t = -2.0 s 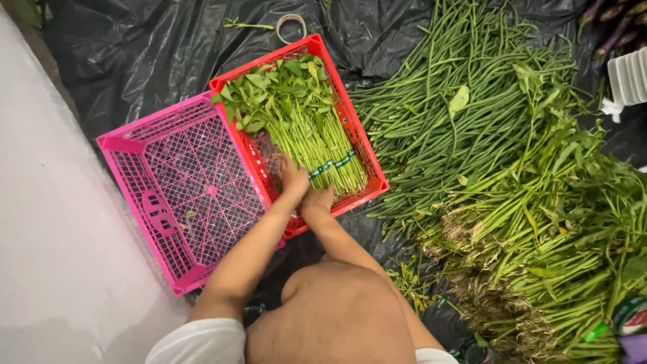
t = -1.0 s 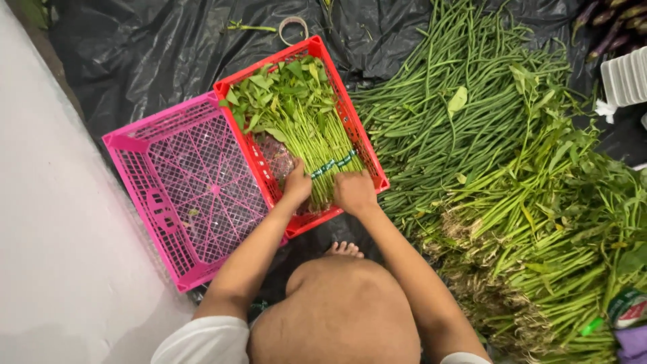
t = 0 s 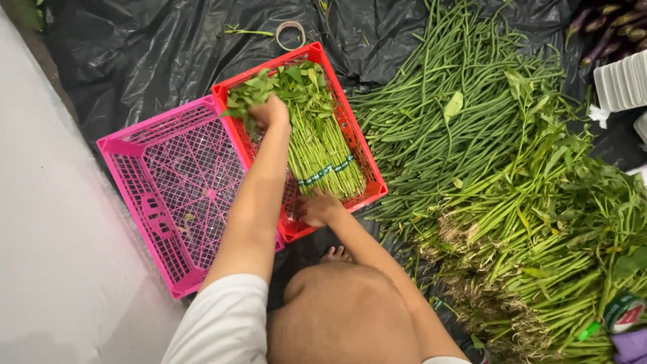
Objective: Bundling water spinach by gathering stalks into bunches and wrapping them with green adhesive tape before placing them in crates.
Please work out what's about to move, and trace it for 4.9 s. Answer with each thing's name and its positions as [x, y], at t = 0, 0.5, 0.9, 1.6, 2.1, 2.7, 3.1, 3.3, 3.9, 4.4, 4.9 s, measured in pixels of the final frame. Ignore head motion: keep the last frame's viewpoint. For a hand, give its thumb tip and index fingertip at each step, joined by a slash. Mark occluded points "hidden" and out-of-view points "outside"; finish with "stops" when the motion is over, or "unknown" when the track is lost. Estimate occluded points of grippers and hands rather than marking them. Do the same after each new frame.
left hand: [271, 92]/[257, 101] [264, 99]/[245, 106] [282, 141]/[252, 132] [307, 180]/[283, 170] [317, 189]/[298, 171] [337, 187]/[329, 156] [346, 185]/[330, 157] [330, 169]/[291, 160] [330, 183]/[303, 178] [289, 170]/[287, 171] [277, 173]/[276, 182]
right hand: [297, 218]/[301, 214] [300, 217]/[311, 215] [302, 215]/[309, 208] [316, 207]/[321, 205] [341, 191]/[347, 190] stops

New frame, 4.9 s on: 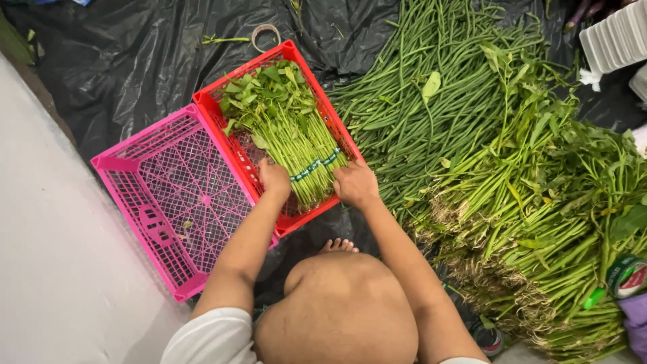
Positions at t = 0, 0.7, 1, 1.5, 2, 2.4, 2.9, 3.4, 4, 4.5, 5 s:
small heap of stem and leaf scraps: [402, 279] [402, 279] [402, 279] [402, 279] [402, 279] [402, 279] [402, 279] [402, 279] [402, 279] [402, 279] [391, 260]
left hand: [275, 171]/[275, 181] [279, 171]/[280, 179] [277, 167]/[282, 175] [275, 167]/[281, 173] [275, 170]/[278, 175] [281, 171]/[278, 169] [364, 171]/[364, 160] [426, 192]/[430, 182] [634, 307]/[637, 282] [590, 259]/[575, 242] [574, 211]/[573, 194]
right hand: [333, 179]/[339, 178] [333, 179]/[339, 178] [334, 180]/[338, 179] [335, 180]/[339, 180] [334, 181]/[340, 181] [334, 182]/[340, 181] [357, 178]/[366, 164] [430, 200]/[430, 201] [608, 281]/[621, 289] [424, 276]/[436, 256] [387, 269]/[402, 255]

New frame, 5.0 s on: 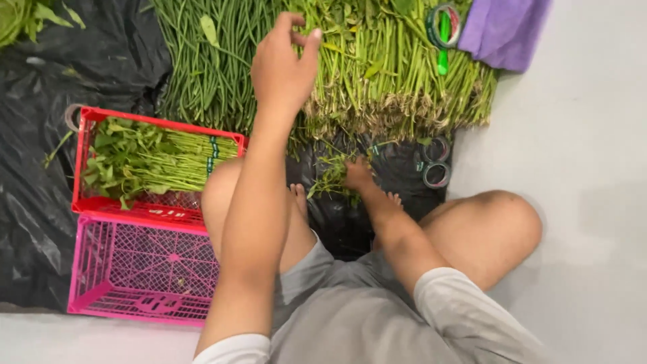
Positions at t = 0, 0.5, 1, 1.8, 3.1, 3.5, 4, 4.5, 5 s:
small heap of stem and leaf scraps: [337, 176] [341, 191] [342, 198] [336, 207] [340, 197] stops
left hand: [312, 34]/[302, 22] [317, 41]/[303, 26] [332, 50]/[316, 38] [334, 50]/[319, 41] [322, 33]/[311, 30] [325, 38]/[318, 41] [329, 36]/[316, 35] [327, 36]/[314, 36] [321, 28]/[308, 28]
right hand: [346, 182]/[346, 161] [341, 194]/[339, 176] [350, 184]/[354, 169] [337, 185]/[342, 171] [338, 76]/[352, 68] [336, 69]/[347, 64] [323, 72]/[327, 67] [326, 68]/[329, 81] [333, 67]/[338, 72]

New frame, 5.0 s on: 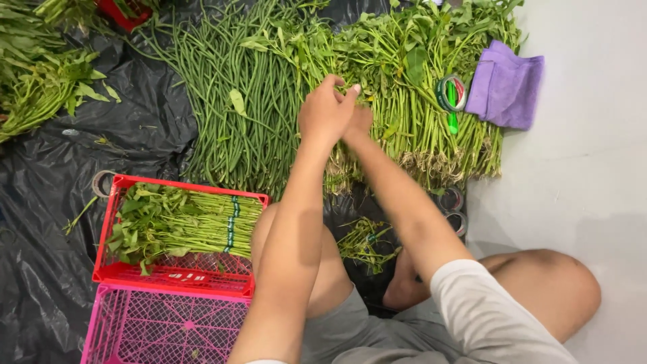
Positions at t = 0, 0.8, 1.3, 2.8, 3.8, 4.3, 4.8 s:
loose bunch of water spinach: [351, 106] [355, 99] [365, 94] [368, 84] [443, 37] [521, 42] [519, 111]
left hand: [355, 88]/[341, 86] [351, 90]/[339, 90] [341, 86]/[336, 87] [331, 84]/[334, 85] [342, 39]/[320, 12] [377, 74]/[379, 79] [484, 190]/[489, 186]
right hand: [354, 114]/[358, 118] [355, 110]/[363, 106] [363, 104]/[372, 96] [364, 93]/[362, 95] [419, 54]/[417, 56] [462, 50]/[461, 48] [474, 115]/[475, 108]

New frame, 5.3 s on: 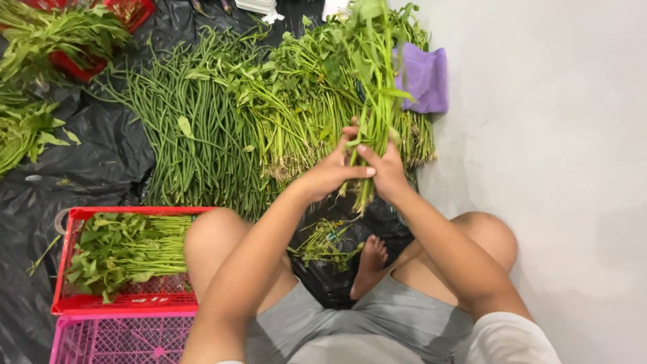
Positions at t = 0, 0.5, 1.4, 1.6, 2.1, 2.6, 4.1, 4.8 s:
loose bunch of water spinach: [377, 106] [357, 103] [375, 107] [375, 112] [379, 114] [381, 112] [355, 116] [361, 119]
left hand: [379, 171]/[361, 136] [353, 180]/[359, 175] [328, 157]/[333, 155] [337, 162]/[334, 158] [355, 165]/[351, 167] [358, 168]/[356, 167] [339, 160]/[341, 158] [357, 174]/[350, 171]
right hand: [356, 144]/[363, 124] [347, 155]/[355, 127] [368, 130]/[382, 123] [382, 128]/[383, 125] [393, 123]/[394, 114] [399, 120]/[403, 111] [444, 105]/[449, 100] [403, 118]/[391, 115]

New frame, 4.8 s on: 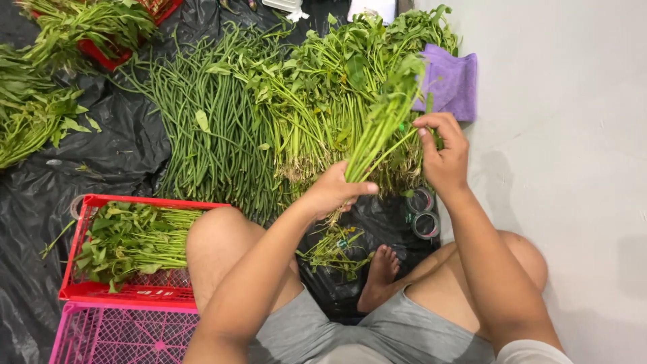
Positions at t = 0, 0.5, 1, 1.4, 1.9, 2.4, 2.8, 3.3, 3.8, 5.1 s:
loose bunch of water spinach: [382, 126] [380, 125] [360, 119] [398, 145] [393, 167] [396, 164] [394, 161] [390, 168] stops
left hand: [375, 181]/[368, 178] [364, 174]/[363, 172] [353, 165]/[354, 165] [362, 190]/[358, 184] [352, 162]/[358, 158] [338, 146]/[353, 145] [344, 150]/[352, 136] [353, 155]/[352, 145] [360, 168]/[357, 157] [343, 154]/[349, 145]
right hand: [426, 127]/[414, 123] [408, 130]/[411, 97] [372, 171]/[359, 165] [368, 168]/[358, 159] [380, 172]/[376, 156] [384, 162]/[386, 152] [384, 163]/[383, 147] [380, 177]/[375, 154] stops

